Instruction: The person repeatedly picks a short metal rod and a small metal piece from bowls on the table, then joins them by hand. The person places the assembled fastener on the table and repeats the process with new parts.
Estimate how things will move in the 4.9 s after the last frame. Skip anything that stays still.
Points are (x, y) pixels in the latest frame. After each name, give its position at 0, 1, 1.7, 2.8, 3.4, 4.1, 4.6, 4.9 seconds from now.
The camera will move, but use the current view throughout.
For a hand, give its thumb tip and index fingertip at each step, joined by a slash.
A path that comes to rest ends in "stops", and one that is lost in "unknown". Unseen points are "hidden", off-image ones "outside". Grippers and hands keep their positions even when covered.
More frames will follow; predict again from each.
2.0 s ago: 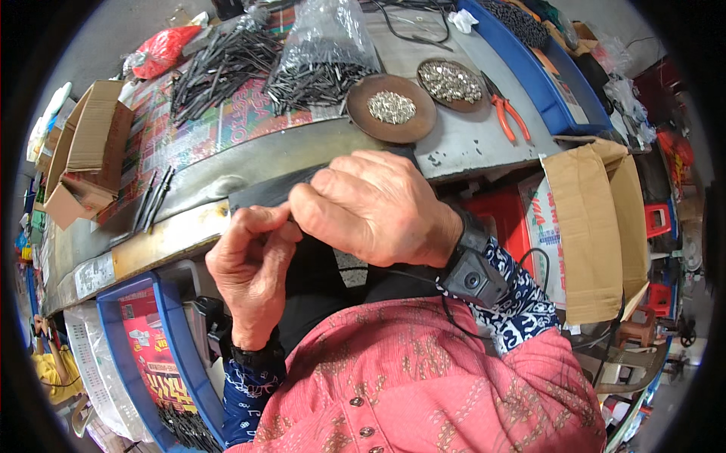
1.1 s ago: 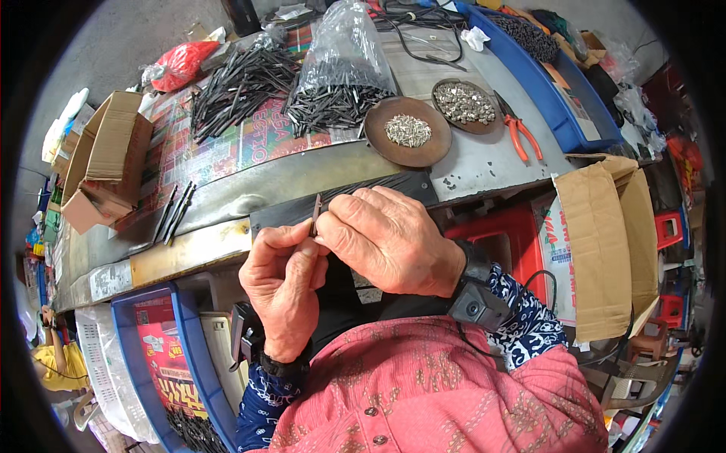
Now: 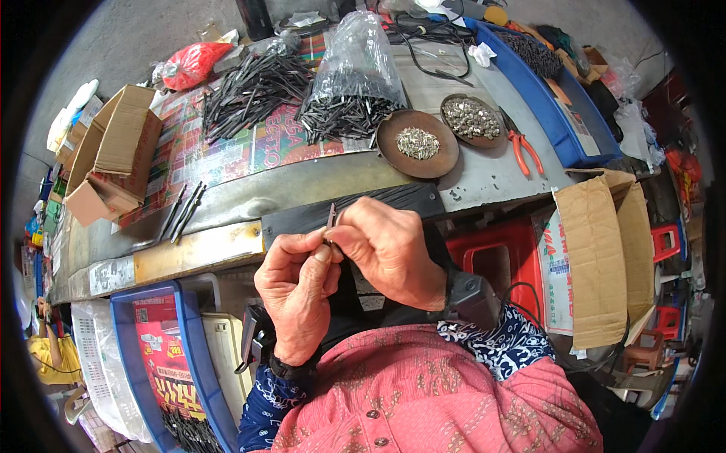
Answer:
thin black rod with hinged tip: (330, 223) (332, 240) (328, 229) (351, 178) (340, 224) (317, 231) (210, 204) (205, 194)
left hand: (322, 250)/(321, 240) (321, 255)/(322, 243) (320, 257)/(317, 248) (331, 214)/(336, 205) (322, 250)/(324, 234) (313, 257)/(309, 245) (205, 222)/(202, 216) (194, 217)/(194, 208)
right hand: (325, 240)/(346, 225) (317, 263)/(314, 187) (315, 248)/(342, 243) (350, 216)/(376, 213) (328, 246)/(346, 234) (309, 251)/(330, 245) (414, 177)/(423, 168) (411, 182)/(422, 154)

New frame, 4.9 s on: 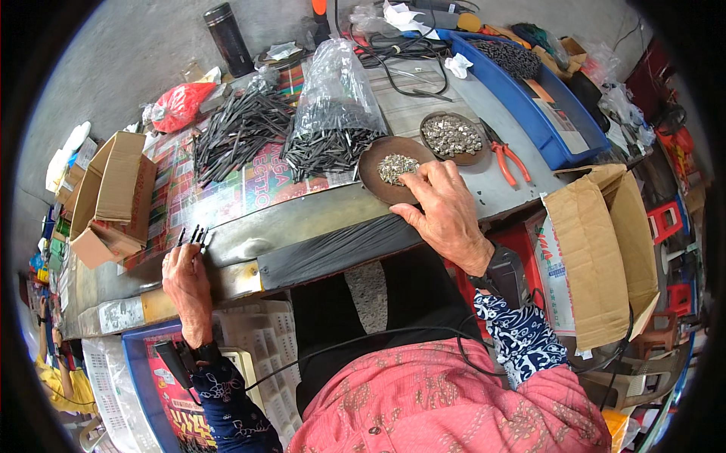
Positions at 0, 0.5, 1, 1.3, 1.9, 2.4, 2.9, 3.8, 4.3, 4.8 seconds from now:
thin black rod with hinged tip: (203, 238) hidden hidden hidden hidden hidden (193, 252) stops
thin black metal rod: hidden hidden hidden hidden hidden (234, 191) (281, 226) (298, 289) (340, 310) (337, 304)
tiny silver metal pin: hidden hidden hidden hidden hidden hidden (360, 232) (340, 274) (327, 288) (328, 283)
left hand: (195, 258)/(195, 250) (207, 243)/(204, 239) (235, 200)/(232, 196) (235, 162)/(231, 165) (248, 168)/(239, 172) (226, 201)/(222, 192) (277, 249)/(276, 243) (302, 290)/(294, 284) (340, 303)/(337, 295) (336, 301)/(327, 290)
right hand: (397, 208)/(405, 180) (401, 211)/(405, 182) (401, 209)/(402, 202) (404, 209)/(407, 206) (406, 208)/(408, 205) (400, 213)/(403, 210) (373, 234)/(375, 227) (350, 271)/(351, 263) (339, 287)/(336, 276) (338, 282)/(339, 274)

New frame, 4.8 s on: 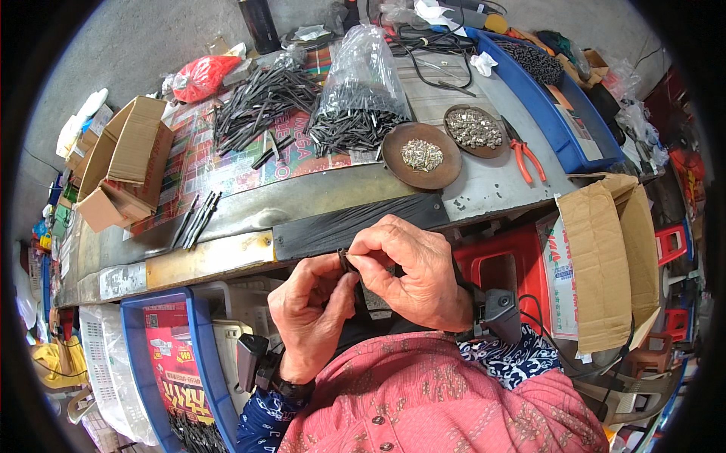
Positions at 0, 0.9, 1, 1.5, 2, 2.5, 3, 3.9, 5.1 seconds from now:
thin black metal rod: (352, 279) (348, 266) (349, 267) (335, 249) (316, 249) (316, 245) (334, 255) (347, 268) (355, 252)
short black metal rod: hidden hidden hidden hidden hidden (351, 153) (340, 254) (352, 258) (362, 237)
left hand: (351, 276)/(342, 263) (352, 280)/(347, 266) (351, 277)/(347, 263) (333, 256)/(334, 251) (315, 253)/(313, 256) (314, 250)/(314, 254) (328, 255)/(330, 257) (342, 274)/(350, 269) (351, 258)/(353, 258)
right hand: (356, 255)/(360, 246) (353, 260)/(348, 248) (352, 262)/(348, 252) (354, 223)/(353, 216) (372, 138)/(376, 142) (357, 159)/(360, 152) (348, 257)/(343, 245) (352, 242)/(350, 240) (372, 232)/(360, 200)

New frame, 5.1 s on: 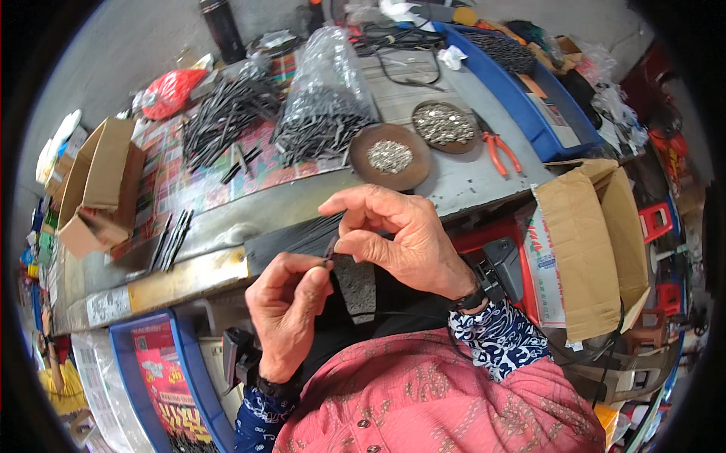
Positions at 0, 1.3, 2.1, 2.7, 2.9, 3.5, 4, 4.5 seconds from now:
thin black metal rod: (326, 263) (305, 226) (314, 226) (305, 219) (304, 218) (323, 228) (330, 235) (334, 243)
short black metal rod: (331, 248) (307, 218) (307, 214) (306, 211) (305, 211) (327, 217) (333, 223) (337, 228)
orange-handled pliers: (493, 142) (405, 151) (330, 216) (501, 135) (501, 143) stops
left hand: (322, 270)/(324, 269) (308, 232)/(308, 226) (309, 230)/(311, 224) (304, 226)/(308, 222) (303, 225)/(308, 221) (321, 234)/(318, 225) (324, 250)/(324, 230) (328, 257)/(328, 243)
right hand: (339, 243)/(325, 210) (420, 175)/(432, 151) (347, 235)/(344, 216) (492, 140)/(504, 146) (495, 148)/(509, 150) (452, 153)/(463, 137) (456, 156)/(462, 145) (394, 210)/(396, 205)

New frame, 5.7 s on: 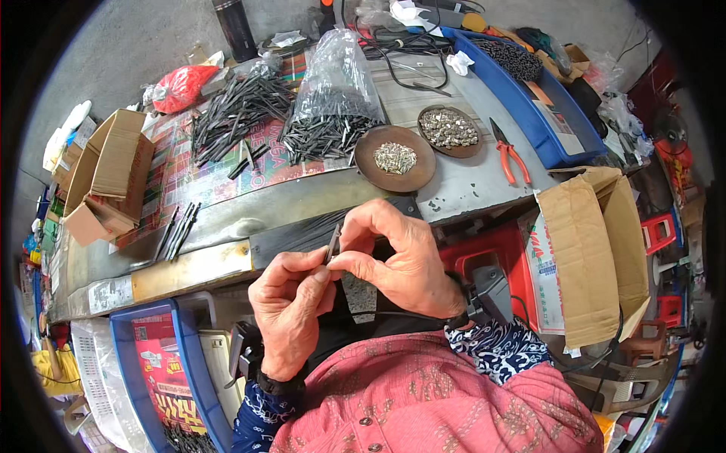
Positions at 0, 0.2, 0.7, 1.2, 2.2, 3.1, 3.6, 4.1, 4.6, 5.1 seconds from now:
thin black metal rod: (330, 254) (330, 261) (319, 251) (320, 247) (310, 257) (311, 249) (271, 253) (322, 211) (193, 230) (195, 219)
short black metal rod: (335, 239) (340, 247) (322, 237) (323, 236) (315, 245) (318, 240) (278, 246) (328, 207) (196, 224) (199, 215)
left hand: (324, 270)/(324, 255) (320, 272)/(321, 264) (314, 269)/(314, 251) (314, 269)/(313, 253) (307, 276)/(307, 261) (312, 274)/(310, 265) (260, 269)/(264, 260) (309, 237)/(317, 225) (190, 244)/(189, 241) (186, 231)/(183, 228)
right hand: (334, 261)/(350, 233) (337, 262)/(354, 227) (326, 258)/(332, 246) (321, 260)/(331, 252) (307, 272)/(326, 244) (308, 259)/(330, 259) (331, 220)/(350, 220) (330, 221)/(348, 218) (388, 180)/(397, 179) (390, 195)/(397, 170)

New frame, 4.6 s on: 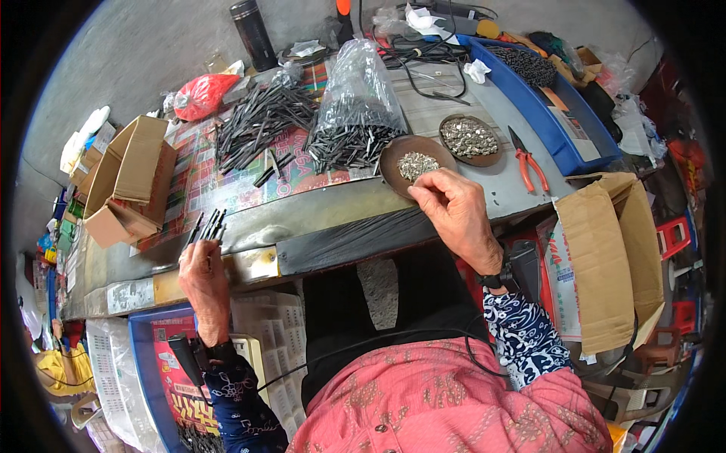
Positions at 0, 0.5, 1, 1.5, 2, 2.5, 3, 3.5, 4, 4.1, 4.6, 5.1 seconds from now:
thin black metal rod: (273, 163) (273, 163) (273, 163) (273, 163) (272, 156) (315, 222) (340, 278) (343, 279) (343, 274) (343, 274) (344, 273) (347, 268)
tiny silver metal pin: hidden hidden hidden hidden hidden (387, 220) (343, 261) (348, 261) (346, 262) (346, 262) (347, 263) hidden
left hand: (215, 249)/(214, 246) (210, 237)/(207, 234) (242, 203)/(240, 199) (269, 164)/(261, 163) (271, 167)/(261, 169) (307, 236)/(309, 225) (343, 281)/(349, 270) (348, 284)/(353, 272) (348, 285)/(343, 271) (345, 286)/(343, 273) (346, 286)/(346, 274) (347, 277)/(349, 270)
right hand: (412, 190)/(421, 189) (413, 204)/(420, 180) (412, 204)/(418, 191) (410, 206)/(414, 195) (410, 204)/(415, 199) (395, 221)/(398, 214) (364, 258)/(352, 251) (363, 259)/(357, 251) (354, 261)/(355, 247) (355, 262)/(357, 246) (354, 267)/(352, 250) (355, 273)/(354, 264)

